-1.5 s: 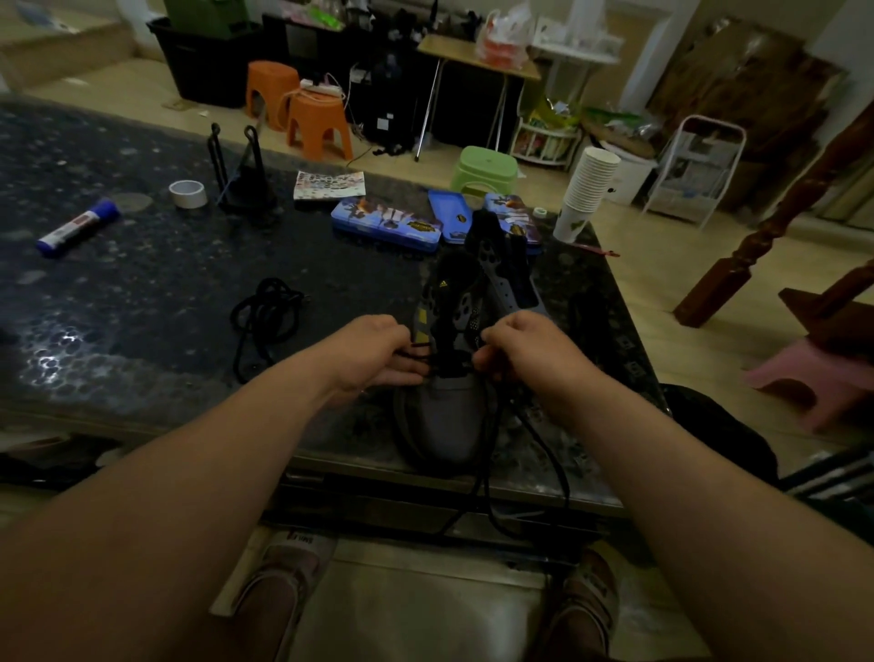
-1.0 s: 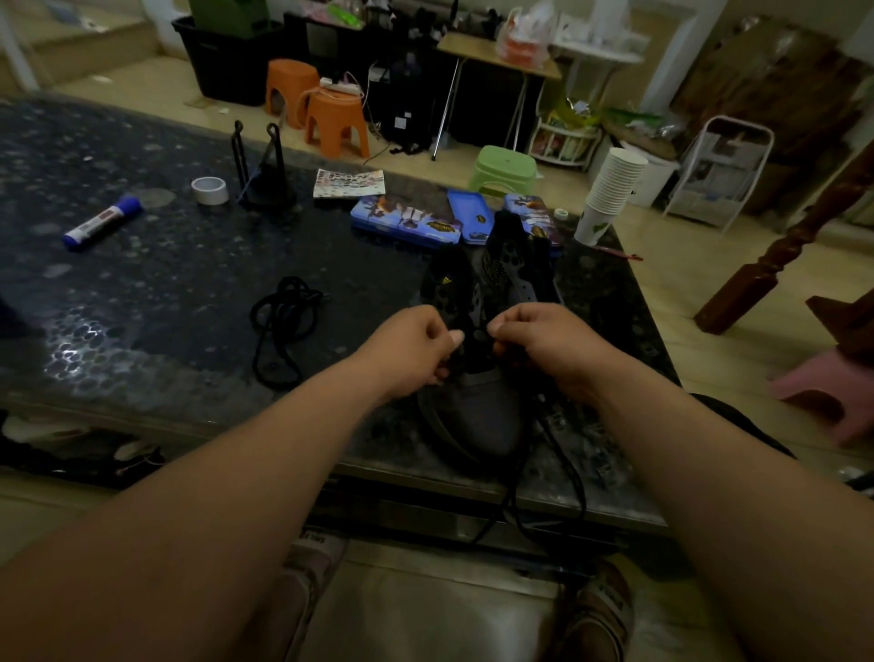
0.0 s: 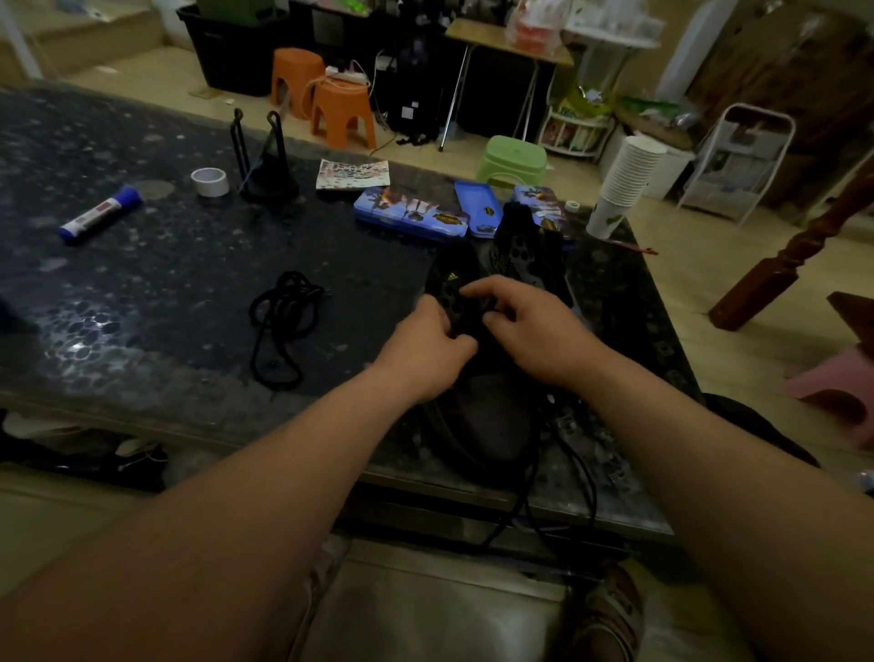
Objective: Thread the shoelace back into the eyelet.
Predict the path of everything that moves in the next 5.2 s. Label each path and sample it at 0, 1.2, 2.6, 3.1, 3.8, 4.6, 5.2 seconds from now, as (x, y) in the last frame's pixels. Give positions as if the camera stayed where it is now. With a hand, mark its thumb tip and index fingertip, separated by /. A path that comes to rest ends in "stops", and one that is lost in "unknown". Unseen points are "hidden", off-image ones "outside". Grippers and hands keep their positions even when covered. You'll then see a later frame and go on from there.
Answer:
left hand: (472, 337)/(448, 327) (454, 325)/(451, 324) (465, 351)/(452, 340) (464, 310)/(472, 300) (459, 255)/(451, 311) (475, 351)/(466, 331) (464, 328)/(448, 345)
right hand: (490, 314)/(465, 294) (491, 313)/(483, 313) (474, 325)/(466, 328) (506, 325)/(490, 311) (495, 324)/(500, 330) (600, 337)/(582, 351) (584, 377)/(574, 419)

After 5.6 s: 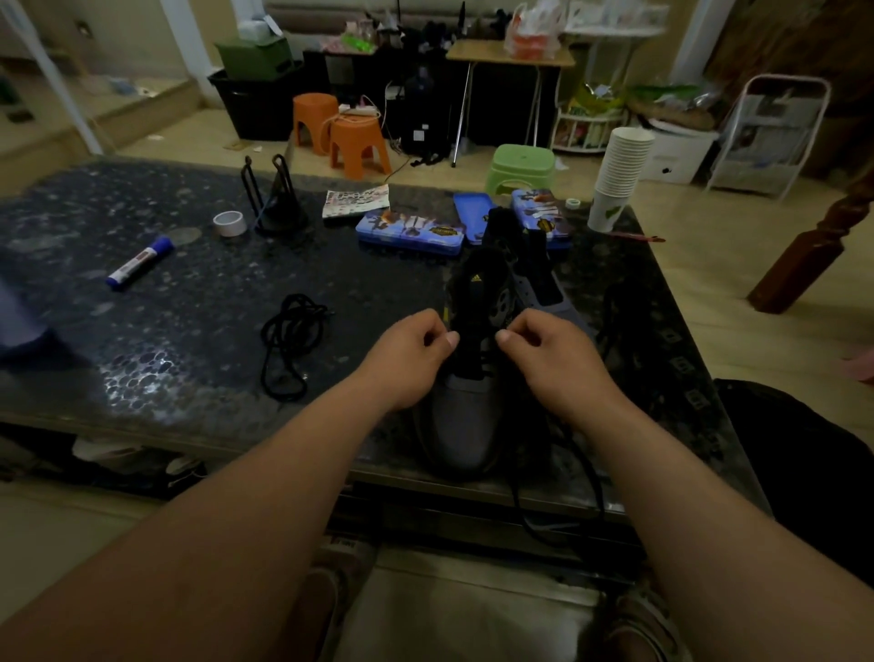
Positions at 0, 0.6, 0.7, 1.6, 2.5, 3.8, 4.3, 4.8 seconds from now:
black shoelace: (519, 426) (450, 357) (442, 354) (449, 360) (398, 357) (364, 375) (461, 363) (464, 364)
left hand: (453, 332)/(440, 349) (399, 324)/(404, 320) (389, 317)/(389, 320) (450, 346)/(430, 365) (318, 292)/(322, 313) (470, 388)/(431, 379) stops
right hand: (500, 333)/(509, 352) (462, 374)/(503, 369) (467, 376)/(507, 378) (467, 376)/(503, 377) (467, 375)/(505, 380) (482, 361)/(497, 377) (491, 366)/(499, 365) (495, 367)/(509, 390)

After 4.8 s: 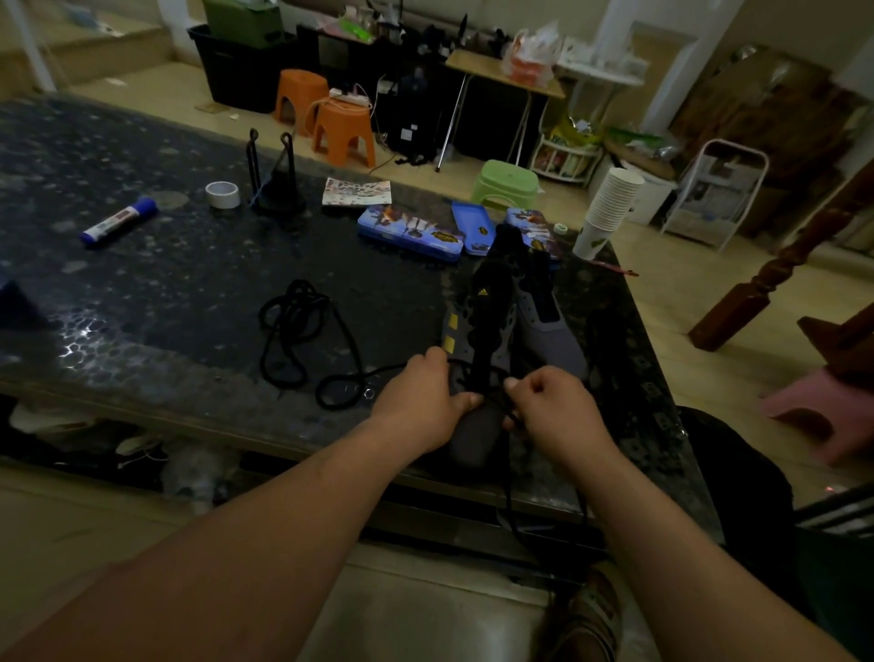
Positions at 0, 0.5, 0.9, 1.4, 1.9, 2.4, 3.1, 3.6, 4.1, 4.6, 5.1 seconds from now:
grey and black sneaker: (478, 366) (479, 362) (480, 364) (479, 363) (479, 361) (480, 364) (481, 366) (474, 346) (469, 354) (475, 342) (472, 353)
black shoelace: (475, 369) (497, 397) (510, 421) (509, 435) (516, 459) (525, 472) (517, 462) (512, 465) (506, 471) (511, 471) (508, 484)
left hand: (478, 394)/(444, 377) (476, 396)/(441, 377) (476, 408)/(449, 367) (474, 403)/(450, 369) (475, 403)/(457, 369) (477, 405)/(459, 374) (478, 400)/(449, 356) (468, 407)/(448, 381) (464, 403)/(451, 384) (454, 394)/(459, 382) (456, 400)/(444, 386)
right hand: (505, 375)/(515, 397) (496, 415)/(508, 445) (496, 386)/(509, 408) (494, 363)/(511, 389) (493, 360)/(516, 386) (500, 372)/(521, 406) (519, 367)/(534, 371) (461, 360)/(479, 373) (461, 365)/(478, 380) (443, 357)/(465, 373) (452, 381)/(465, 399)

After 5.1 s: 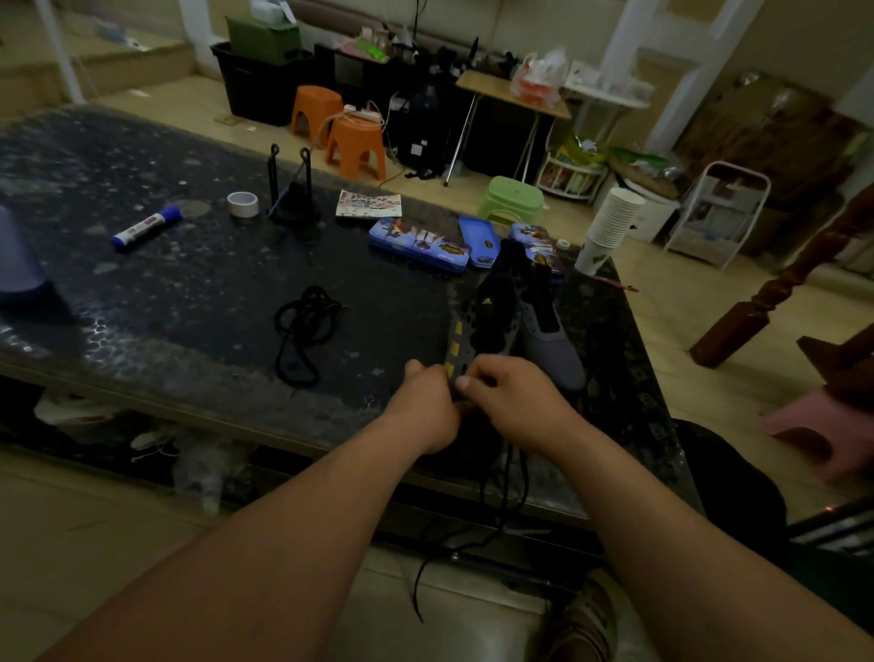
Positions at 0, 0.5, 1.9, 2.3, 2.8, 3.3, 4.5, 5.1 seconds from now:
grey and black sneaker: (475, 358) (481, 358) (468, 360) (469, 368) (486, 374) (486, 375) stops
black shoelace: (505, 480) (508, 485) (490, 494) (476, 488) (494, 496) (445, 499) (401, 364) (394, 355)
left hand: (459, 403)/(448, 390) (462, 357)/(452, 378) (471, 364)/(473, 398) (462, 377)/(466, 384) (494, 400)/(476, 386) (497, 402)/(477, 402) (491, 375)/(492, 351) (517, 372)/(496, 375)
right hand: (456, 383)/(467, 400) (470, 379)/(472, 407) (452, 395)/(458, 416) (481, 387)/(470, 401) (506, 412)/(515, 417) (511, 386)/(512, 377) (522, 386)/(523, 400) (508, 394)/(517, 416)

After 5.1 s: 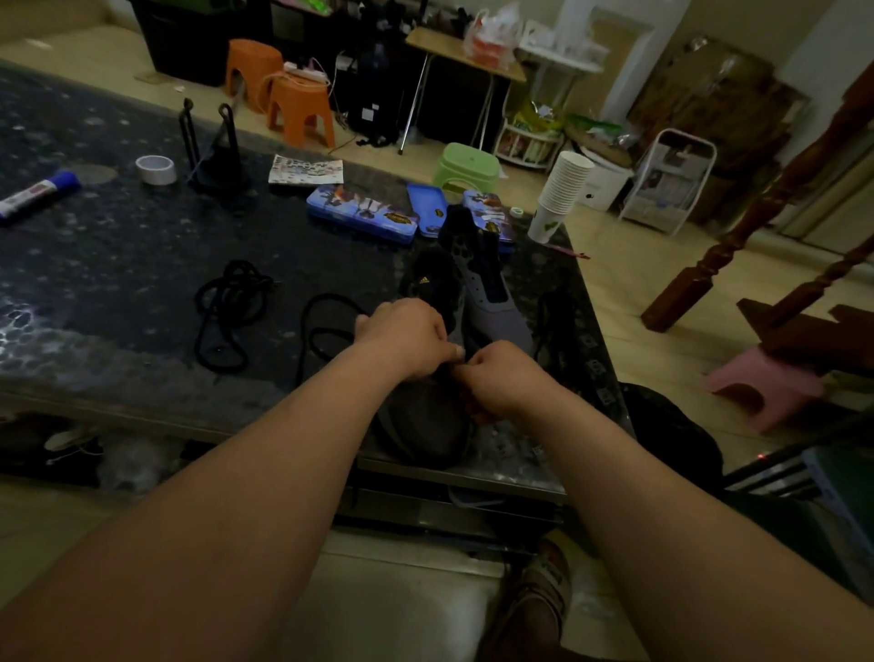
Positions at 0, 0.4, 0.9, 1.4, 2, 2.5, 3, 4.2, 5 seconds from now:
black shoelace: (328, 334) (321, 308) (452, 399) (347, 314) (320, 313) (353, 347) (383, 463) (456, 492) (493, 460)
left hand: (462, 346)/(439, 350) (461, 340)/(445, 334) (450, 346)/(437, 309) (419, 366)/(399, 384) (409, 337)/(380, 347) (438, 380)/(407, 410) (438, 428)/(407, 447) (419, 376)/(401, 393) (418, 376)/(406, 392)
right hand: (453, 370)/(462, 392) (457, 359)/(459, 394) (460, 416)/(475, 438) (441, 351)/(470, 371) (442, 352)/(471, 376) (443, 350)/(468, 374) (442, 361)/(467, 378) (466, 373)/(475, 395) (480, 392)/(466, 392)

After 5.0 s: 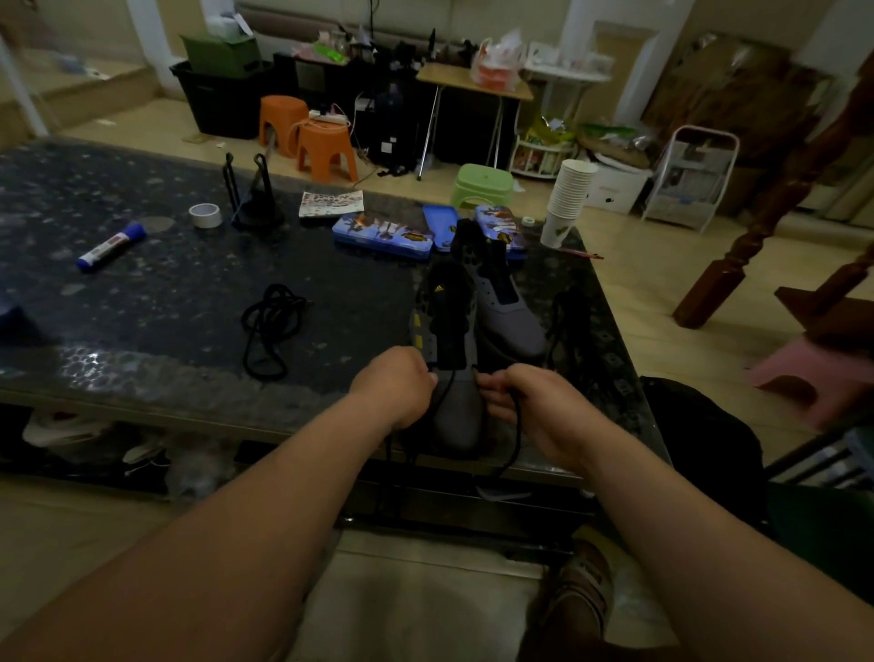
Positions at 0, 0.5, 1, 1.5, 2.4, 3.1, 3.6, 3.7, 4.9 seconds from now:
grey and black sneaker: (448, 358) (445, 355) (444, 357) (449, 357) (448, 358) (447, 358) (451, 356) (453, 357) (428, 388)
black shoelace: (508, 444) (504, 418) (389, 433) (500, 421) (397, 455) (502, 471) (534, 448) (538, 452) (376, 389)
left hand: (434, 372)/(424, 386) (444, 374)/(422, 391) (427, 403)/(429, 393) (438, 368)/(424, 383) (445, 375)/(432, 399) (434, 384)/(432, 396) (432, 383)/(422, 397) (447, 384)/(433, 398) (197, 214)/(210, 213)
right hand: (491, 382)/(479, 383) (481, 376)/(489, 382) (466, 360)/(475, 380) (484, 362)/(477, 376) (474, 349)/(476, 370) (474, 365)/(476, 381) (571, 331)/(575, 343) (512, 352)/(519, 371) (336, 294)/(329, 314)

